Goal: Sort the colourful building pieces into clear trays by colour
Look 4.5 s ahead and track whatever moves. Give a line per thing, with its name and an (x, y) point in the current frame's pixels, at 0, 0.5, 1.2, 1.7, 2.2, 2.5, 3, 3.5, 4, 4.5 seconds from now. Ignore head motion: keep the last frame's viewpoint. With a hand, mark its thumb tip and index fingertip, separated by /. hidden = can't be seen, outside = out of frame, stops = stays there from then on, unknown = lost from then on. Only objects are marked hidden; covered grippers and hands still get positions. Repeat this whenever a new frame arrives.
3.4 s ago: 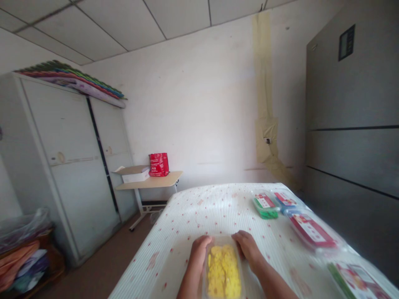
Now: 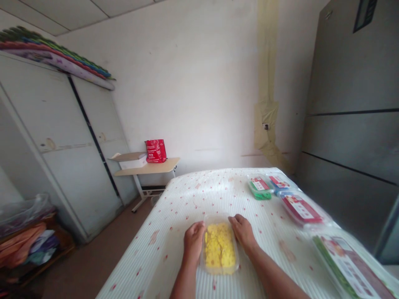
clear plastic lid: (220, 245) (220, 245) (220, 245) (220, 245) (219, 245) (219, 244) (216, 242) (212, 240) (216, 239) (216, 227)
right hand: (231, 216)/(234, 226) (231, 217)/(234, 227) (230, 217)/(234, 227) (229, 216)/(233, 227) (228, 216)/(233, 226) (230, 216)/(234, 226) (234, 210)/(236, 222) (224, 221)/(224, 221) (227, 215)/(229, 218) (233, 218)/(230, 219)

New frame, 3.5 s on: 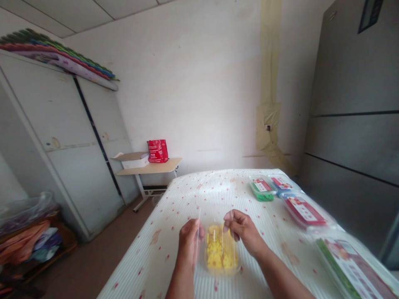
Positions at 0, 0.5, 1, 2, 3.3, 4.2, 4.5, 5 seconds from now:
clear plastic lid: (214, 241) (218, 240) (218, 228) (219, 240) (221, 245) stops
left hand: (199, 220)/(201, 230) (204, 227)/(210, 223) (199, 221)/(198, 211) (204, 221)/(193, 207) (205, 223)/(205, 218) (209, 233)/(208, 218) stops
right hand: (226, 222)/(226, 222) (230, 216)/(231, 219) (235, 219)/(233, 219) (226, 226)/(226, 212) (234, 226)/(231, 230) (234, 225)/(232, 224) (234, 226)/(233, 225) (232, 225)/(234, 227)

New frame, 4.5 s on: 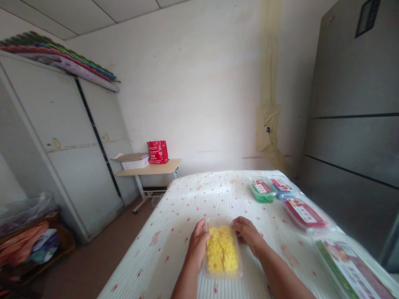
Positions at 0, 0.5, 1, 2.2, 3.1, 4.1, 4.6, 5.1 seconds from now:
right hand: (234, 227)/(233, 227) (232, 226)/(234, 228) (230, 225)/(234, 228) (233, 242)/(237, 245) (233, 243)/(238, 246) (233, 242)/(238, 248) (234, 243)/(238, 246) (235, 239)/(237, 246)

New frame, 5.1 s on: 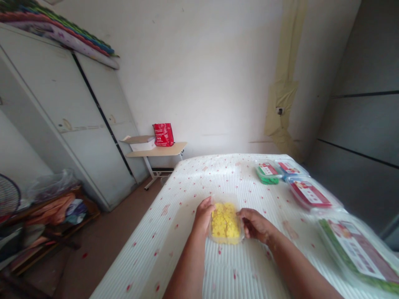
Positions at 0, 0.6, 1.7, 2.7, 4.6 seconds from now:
clear tray of yellow building pieces: (225, 223) (225, 224) (218, 220) (222, 226) (220, 229)
clear plastic lid: (226, 220) (226, 220) (240, 202) (256, 193) (249, 199)
left hand: (216, 206)/(213, 198) (212, 209)/(213, 204) (207, 206)/(212, 203) (212, 207)/(223, 202) (195, 212)/(200, 212)
right hand: (238, 214)/(240, 220) (240, 213)/(243, 217) (252, 195)/(250, 200) (260, 194)/(260, 197) (254, 196)/(251, 195)

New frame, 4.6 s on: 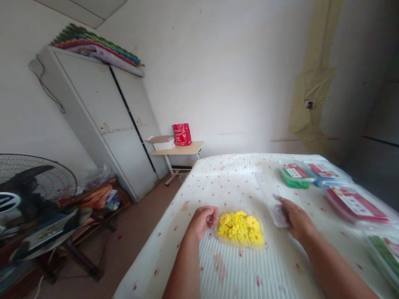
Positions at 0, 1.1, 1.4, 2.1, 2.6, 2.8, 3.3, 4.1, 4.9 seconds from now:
clear plastic lid: (272, 202) (240, 226) (240, 227) (240, 226) (236, 208) (237, 215) (240, 218) (242, 226) (238, 219)
left hand: (214, 211)/(218, 211) (219, 213)/(219, 213) (218, 214)/(219, 212) (218, 212)/(220, 208) (212, 205)/(214, 204) (211, 203)/(214, 202) (219, 217)/(219, 196) (223, 226)/(220, 205) (215, 207)/(213, 197)
right hand: (278, 200)/(275, 198) (239, 209)/(241, 211) (243, 208)/(244, 212) (257, 214)/(261, 217) (263, 203)/(264, 205) (266, 218)/(259, 220) (277, 231)/(265, 231) (254, 213)/(256, 215) (259, 202)/(256, 206)

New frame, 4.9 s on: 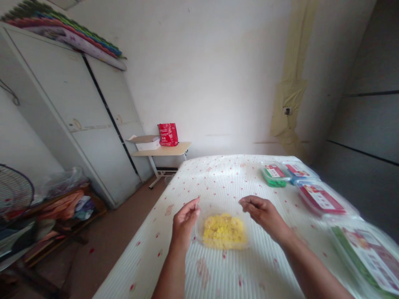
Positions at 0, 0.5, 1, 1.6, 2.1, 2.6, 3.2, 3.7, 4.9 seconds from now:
clear plastic lid: (223, 221) (223, 221) (224, 228) stops
left hand: (200, 210)/(198, 199) (199, 227)/(199, 228) (197, 231)/(201, 231) (205, 218)/(204, 216) (206, 214)/(204, 217) (205, 215)/(204, 216) stops
right hand: (242, 203)/(240, 207) (252, 232)/(245, 230) (252, 244)/(247, 244) (245, 217)/(249, 226) stops

